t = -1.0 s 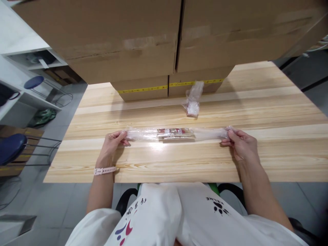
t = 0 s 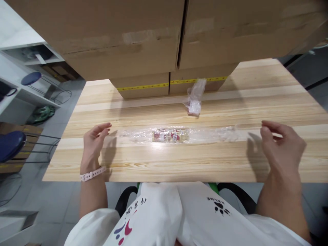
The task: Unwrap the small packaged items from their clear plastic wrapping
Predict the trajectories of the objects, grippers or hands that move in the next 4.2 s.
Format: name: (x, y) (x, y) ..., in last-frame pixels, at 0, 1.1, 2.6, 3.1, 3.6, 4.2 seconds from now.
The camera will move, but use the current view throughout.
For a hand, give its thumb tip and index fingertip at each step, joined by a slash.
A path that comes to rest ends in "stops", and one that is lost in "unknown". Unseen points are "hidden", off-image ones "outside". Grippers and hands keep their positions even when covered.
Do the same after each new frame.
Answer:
gold foil stick packets: (171, 135) (176, 149) (179, 139) (174, 143) (173, 146) (172, 148)
clear plastic wrap of gold packets: (176, 135) (178, 142) (168, 121) (173, 123) (177, 128) (177, 137)
left hand: (113, 128)/(113, 125) (174, 156)/(174, 147) (178, 143)/(184, 135) (178, 154)/(184, 150) (160, 151)/(162, 146) (158, 163)/(159, 166)

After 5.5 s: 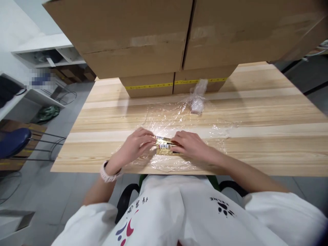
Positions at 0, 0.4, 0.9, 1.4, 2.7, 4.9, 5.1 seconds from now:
gold foil stick packets: (165, 145) (165, 149) (178, 160) (188, 136) (230, 124) hidden hidden
clear plastic wrap of gold packets: (174, 128) (174, 128) (177, 137) (166, 150) (215, 125) hidden hidden
left hand: (153, 142)/(155, 143) (166, 135)/(170, 131) (172, 129)/(168, 132) (183, 117)/(175, 120) (175, 147)/(178, 137) (236, 103)/(247, 85) (221, 103)/(226, 96)
right hand: (171, 145)/(172, 145) (171, 152)/(171, 146) (188, 155)/(182, 155) (193, 146)/(193, 143) (220, 135)/(227, 122) (226, 70)/(226, 69) (228, 87)/(224, 86)

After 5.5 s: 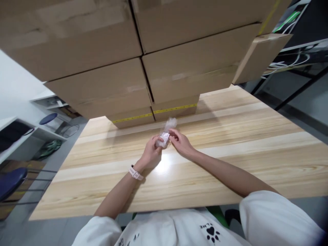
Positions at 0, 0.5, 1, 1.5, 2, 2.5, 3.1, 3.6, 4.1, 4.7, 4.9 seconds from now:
small red and white boxes: (164, 139) (153, 145) (154, 147) (161, 157) (164, 163) (164, 159) (162, 160) (163, 172) (164, 177) (165, 178) (165, 172)
clear plastic wrap of red and white boxes: (167, 133) (156, 139) (153, 145) (156, 154) (158, 153) (159, 152) (159, 154) (161, 158) (163, 161) (163, 156) (164, 154)
right hand: (170, 137)/(168, 130) (156, 150)/(149, 143) (155, 151)/(154, 144) (164, 147)/(164, 148) (165, 141)/(166, 144) (163, 138)/(160, 138) (159, 148)/(157, 148) (159, 147)/(157, 148) (158, 145)/(157, 146) (162, 140)/(160, 135) (165, 134)/(164, 128)

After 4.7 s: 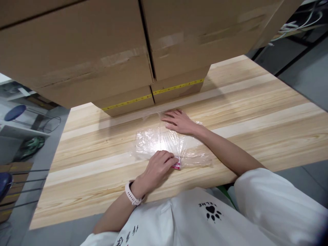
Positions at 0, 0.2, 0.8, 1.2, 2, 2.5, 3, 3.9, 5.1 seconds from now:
small red and white boxes: (175, 165) (174, 159) (172, 158) (166, 158) stops
clear plastic wrap of red and white boxes: (170, 143) (170, 141) (168, 138) (166, 140) (162, 145) (156, 149) stops
left hand: (173, 163)/(178, 161) (177, 166)/(177, 163) (172, 160)/(178, 152) (168, 178)/(165, 177) (134, 172)/(136, 171) (161, 154)/(163, 146) (170, 172)/(170, 151) (169, 171)/(169, 148) unknown
right hand: (166, 126)/(162, 120) (169, 119)/(165, 112) (172, 115)/(169, 109) (172, 115)/(169, 110) (195, 174)/(192, 177) (182, 167)/(174, 156) (163, 142)/(160, 146) (186, 133)/(185, 134) (163, 164)/(159, 156)

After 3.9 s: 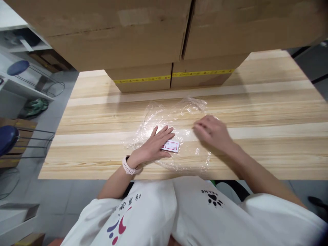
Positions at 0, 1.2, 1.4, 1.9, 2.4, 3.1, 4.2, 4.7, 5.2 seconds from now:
small red and white boxes: (171, 146) (169, 143) (180, 137) (188, 129) (188, 130) (175, 145) (171, 142) (178, 139) (186, 136)
clear plastic wrap of red and white boxes: (174, 132) (174, 132) (174, 132) (174, 132) (170, 131) (172, 127) (171, 139) (168, 136) (174, 136)
right hand: (199, 124)/(196, 125) (168, 149)/(165, 141) (177, 142)/(175, 133) (184, 134)/(184, 125) (185, 134)/(184, 125) (174, 152)/(170, 142) unknown

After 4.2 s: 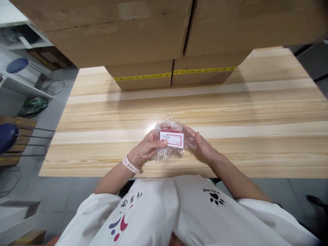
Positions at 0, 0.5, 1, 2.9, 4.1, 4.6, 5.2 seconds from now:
small red and white boxes: (172, 139) (179, 137) (186, 134) hidden hidden hidden hidden
left hand: (170, 144)/(172, 130) (178, 144)/(174, 128) (177, 151)/(172, 119) (188, 141)/(191, 134) unknown

